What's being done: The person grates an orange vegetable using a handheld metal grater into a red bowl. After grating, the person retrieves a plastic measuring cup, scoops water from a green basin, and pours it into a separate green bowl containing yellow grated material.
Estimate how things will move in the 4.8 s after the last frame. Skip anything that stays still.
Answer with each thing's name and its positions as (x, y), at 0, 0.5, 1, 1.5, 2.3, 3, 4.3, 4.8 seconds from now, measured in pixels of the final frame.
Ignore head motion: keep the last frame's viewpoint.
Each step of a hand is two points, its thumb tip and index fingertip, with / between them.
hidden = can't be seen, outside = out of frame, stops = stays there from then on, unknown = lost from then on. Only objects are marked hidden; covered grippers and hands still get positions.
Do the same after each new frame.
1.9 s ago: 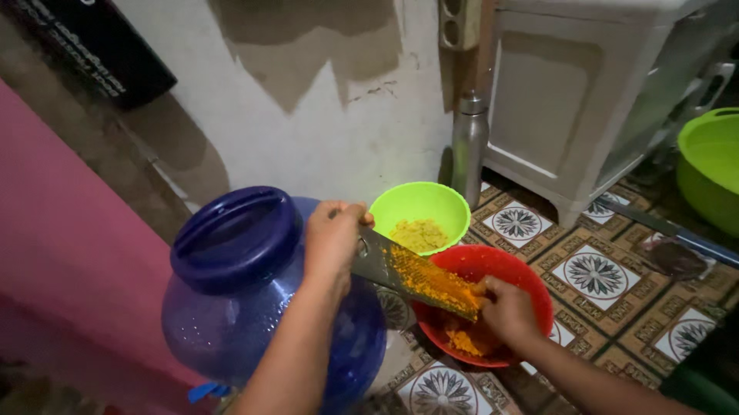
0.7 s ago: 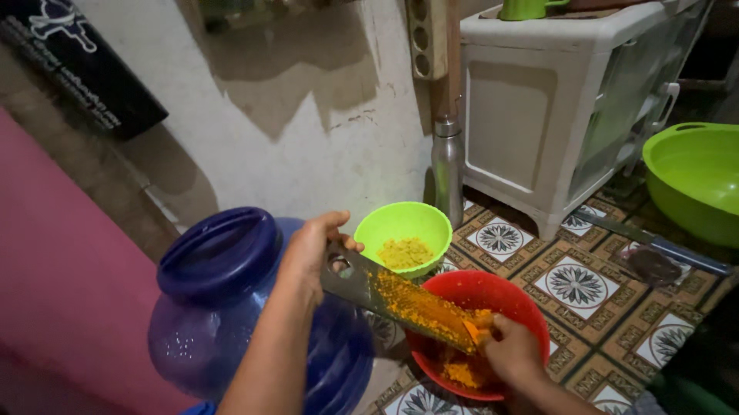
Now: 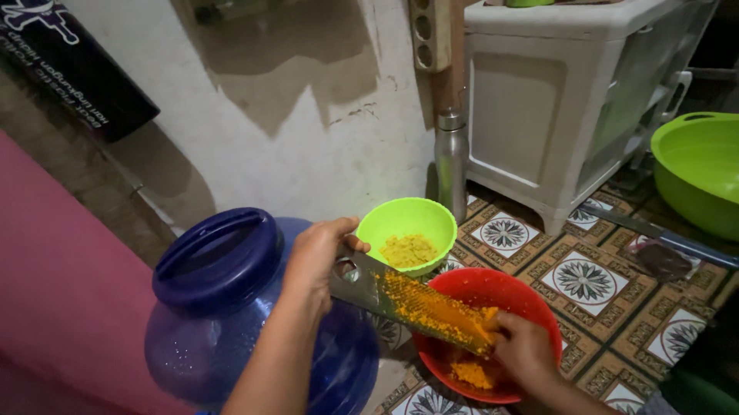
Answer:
orange vegetable piece: (490, 319) (483, 319) (486, 313) (486, 311) (458, 296) (451, 300) (455, 299) (441, 299)
right hand: (493, 336)/(485, 322) (482, 324)/(473, 312) (486, 317)/(480, 304) (483, 316)/(476, 307) (463, 307)/(458, 295) (448, 304)/(444, 298) (460, 309)/(445, 296) (446, 307)/(433, 298)

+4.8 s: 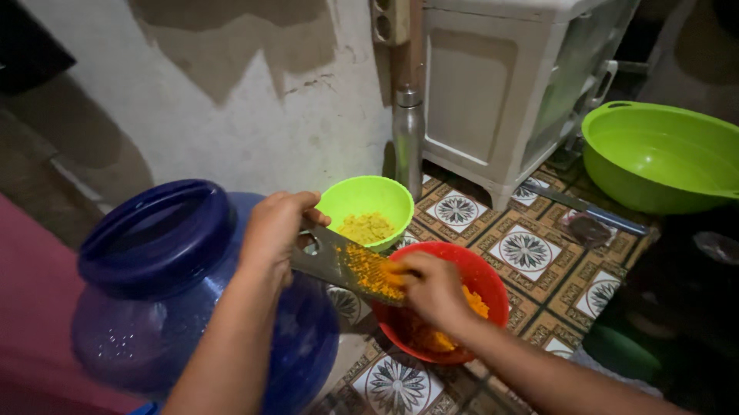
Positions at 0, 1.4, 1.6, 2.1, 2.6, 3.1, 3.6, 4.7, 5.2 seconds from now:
orange vegetable piece: (396, 272) (432, 285) (379, 268) (385, 268) (388, 271) (386, 271) (388, 271) (432, 277) (374, 264)
right hand: (401, 279)/(389, 272) (432, 287)/(420, 277) (398, 284)/(385, 272) (406, 283)/(392, 271) (407, 287)/(391, 275) (404, 289)/(388, 277) (406, 287)/(390, 276) (437, 283)/(435, 273) (375, 273)/(371, 265)

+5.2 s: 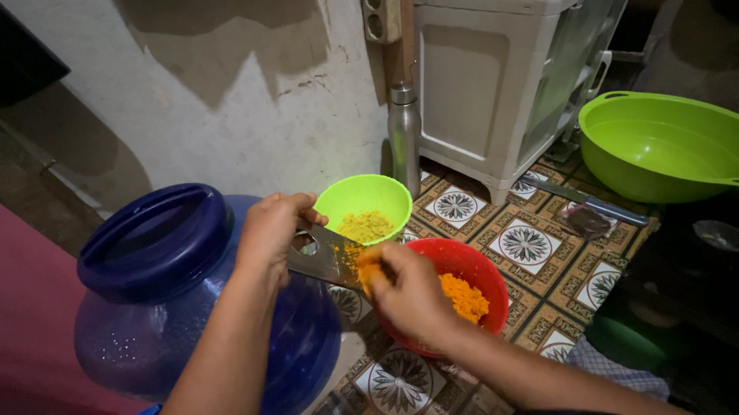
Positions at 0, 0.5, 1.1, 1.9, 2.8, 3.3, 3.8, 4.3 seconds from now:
flat metal grater: (346, 262) (361, 270) stops
orange vegetable piece: (369, 264) (442, 288) (425, 272) (442, 284) (437, 286) (436, 285) (423, 281) (427, 285)
right hand: (371, 273)/(367, 265) (442, 298)/(440, 292) (423, 277)/(424, 270) (445, 287)/(443, 271) (433, 293)/(428, 281) (438, 291)/(426, 287) (422, 285)/(411, 276) (429, 290)/(417, 281)

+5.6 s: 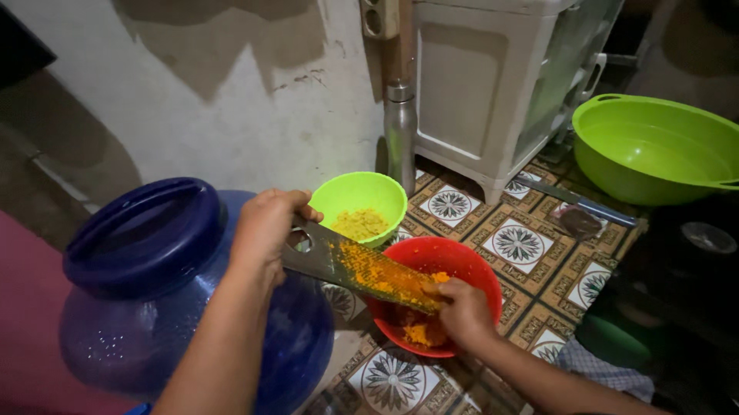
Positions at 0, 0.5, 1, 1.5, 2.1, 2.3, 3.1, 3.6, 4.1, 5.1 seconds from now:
orange vegetable piece: (433, 289) (433, 286) (435, 290) (430, 286) (397, 276) (411, 283) (443, 316) (434, 325) (435, 282) (440, 283)
right hand: (444, 304)/(425, 288) (438, 299)/(425, 286) (445, 304)/(426, 286) (447, 302)/(427, 289) (416, 293)/(398, 278) (428, 300)/(412, 285) (445, 337)/(435, 334) (442, 343)/(433, 336) (444, 294)/(433, 282) (439, 296)/(431, 281)

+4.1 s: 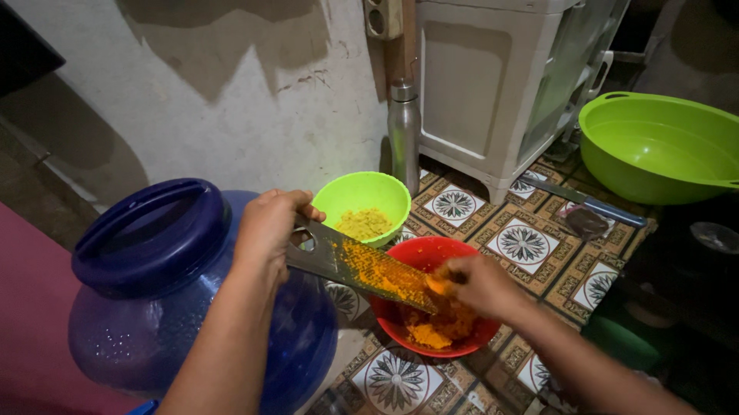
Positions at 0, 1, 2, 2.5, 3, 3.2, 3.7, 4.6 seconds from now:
orange vegetable piece: (438, 282) (443, 283) (417, 282) (416, 281) (433, 285) stops
right hand: (447, 294)/(436, 282) (442, 297)/(434, 282) (421, 292)/(419, 287) (423, 292)/(412, 285) (436, 297)/(431, 290) (436, 293)/(427, 287) (441, 295)/(428, 284) (439, 288)/(431, 277)

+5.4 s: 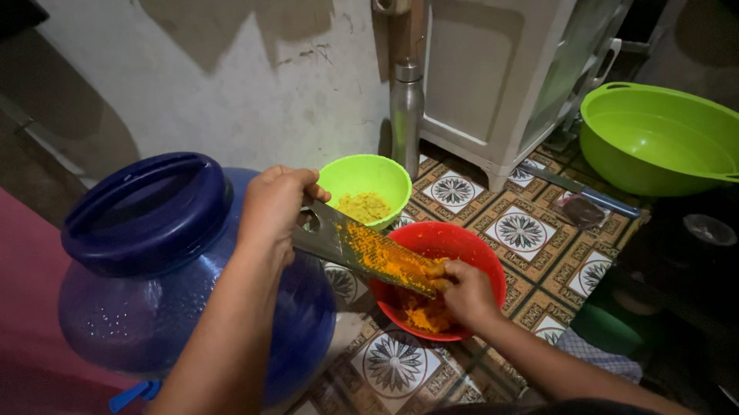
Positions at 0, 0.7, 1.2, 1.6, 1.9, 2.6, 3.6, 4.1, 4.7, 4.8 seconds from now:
orange vegetable piece: (438, 271) (412, 266) (407, 266) (444, 280) (420, 269) (434, 267) (432, 262) (406, 260) (433, 272) (431, 271)
right hand: (438, 282)/(431, 275) (429, 281)/(418, 274) (427, 282)/(409, 274) (453, 296)/(446, 280) (425, 281)/(412, 274) (447, 280)/(432, 266) (434, 274)/(427, 262) (423, 276)/(412, 265) (436, 277)/(425, 268) (436, 277)/(425, 267)

